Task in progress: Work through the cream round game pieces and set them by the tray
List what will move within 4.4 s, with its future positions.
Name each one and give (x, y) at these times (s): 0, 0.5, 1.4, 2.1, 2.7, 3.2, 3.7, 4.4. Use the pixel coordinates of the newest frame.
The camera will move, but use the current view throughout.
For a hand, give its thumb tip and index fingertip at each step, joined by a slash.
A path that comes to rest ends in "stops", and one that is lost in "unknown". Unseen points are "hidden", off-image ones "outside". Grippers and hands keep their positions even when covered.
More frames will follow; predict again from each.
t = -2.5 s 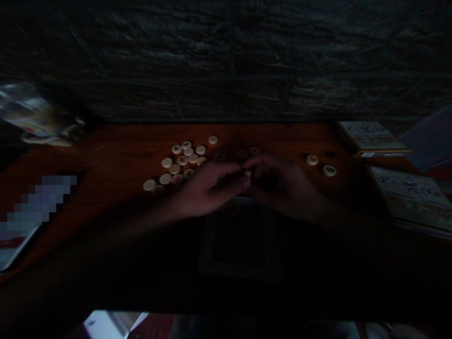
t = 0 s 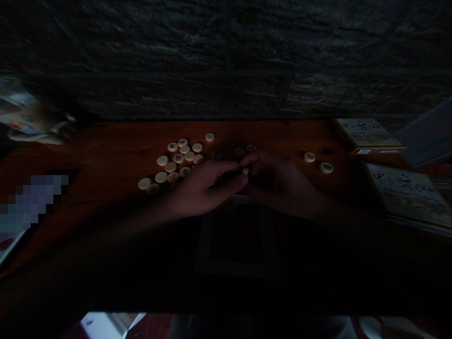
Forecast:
left hand: (247, 178)/(246, 186) (247, 178)/(246, 185) (248, 177)/(244, 187) (248, 168)/(247, 179) (247, 167)/(248, 184) (250, 173)/(245, 190) (250, 173)/(245, 156) (250, 176)/(254, 161)
right hand: (242, 186)/(240, 171) (243, 185)/(240, 170) (244, 184)/(240, 171) (244, 182)/(235, 163) (244, 179)/(240, 163) (250, 172)/(242, 173) (246, 174)/(243, 163) (246, 173)/(241, 177)

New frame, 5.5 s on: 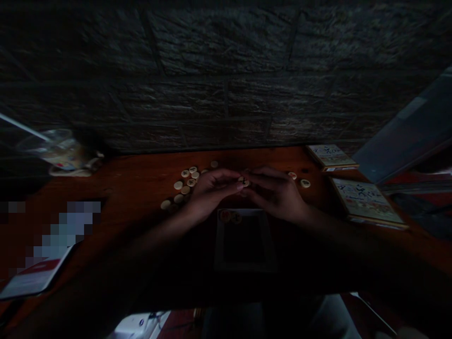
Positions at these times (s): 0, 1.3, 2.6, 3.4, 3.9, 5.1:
cream round game piece with black character: (242, 181) (237, 215) stops
cream round game piece with red character: (239, 174) (239, 174) (239, 174) (247, 175) (249, 181) (245, 187)
left hand: (244, 185)/(243, 177) (227, 176)/(232, 186) (226, 175)/(229, 174) (227, 179)/(233, 179) (238, 184)/(241, 181) (248, 187)/(250, 181)
right hand: (246, 192)/(237, 175) (242, 220)/(237, 218) (245, 176)/(236, 172) (247, 179)/(244, 178) (248, 183)/(243, 175) (242, 194)/(246, 189)

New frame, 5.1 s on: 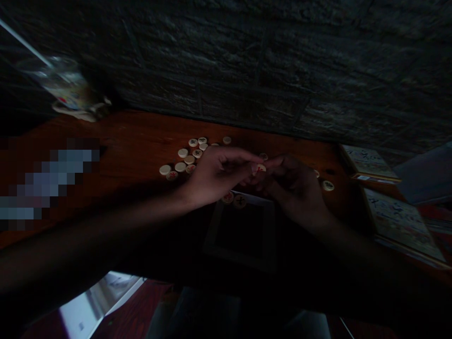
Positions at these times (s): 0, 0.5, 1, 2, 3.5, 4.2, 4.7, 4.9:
left hand: (265, 170)/(267, 165) (266, 181)/(271, 165) (263, 172)/(268, 167) (264, 179)/(272, 161) (266, 178)/(267, 160) (267, 181)/(267, 163) (260, 170)/(260, 155) (266, 172)/(262, 155)
right hand: (256, 176)/(261, 172) (260, 169)/(262, 177) (257, 172)/(258, 179) (261, 172)/(260, 172) (265, 165)/(260, 168) (261, 169)/(257, 164) (258, 178)/(262, 159) (257, 180)/(258, 160)

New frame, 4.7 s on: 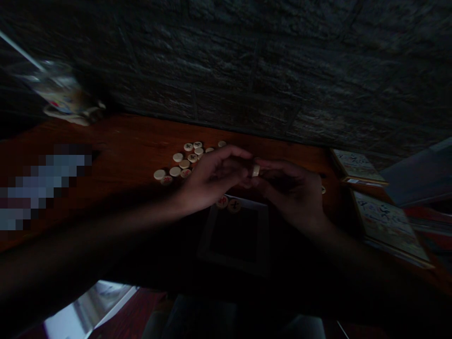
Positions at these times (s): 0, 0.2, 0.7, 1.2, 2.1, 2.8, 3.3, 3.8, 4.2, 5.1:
left hand: (253, 175)/(254, 160) (259, 177)/(256, 160) (261, 177)/(256, 168) (263, 179)/(259, 176) (259, 181)/(255, 186) stops

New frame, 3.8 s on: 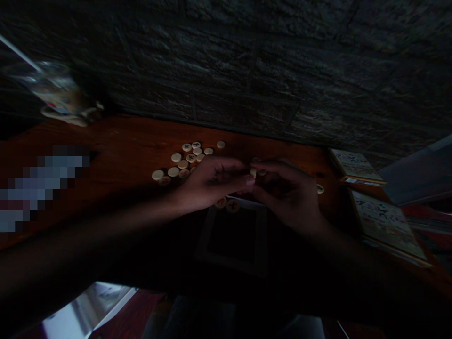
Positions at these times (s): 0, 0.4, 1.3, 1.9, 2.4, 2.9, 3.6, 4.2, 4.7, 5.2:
left hand: (257, 180)/(252, 187) (258, 179)/(252, 188) (259, 181)/(253, 186) (257, 180)/(253, 187) (257, 180)/(252, 187) (256, 179)/(252, 187) (256, 180)/(253, 186) (257, 180)/(254, 185) (258, 178)/(253, 184) (260, 185)/(255, 176)

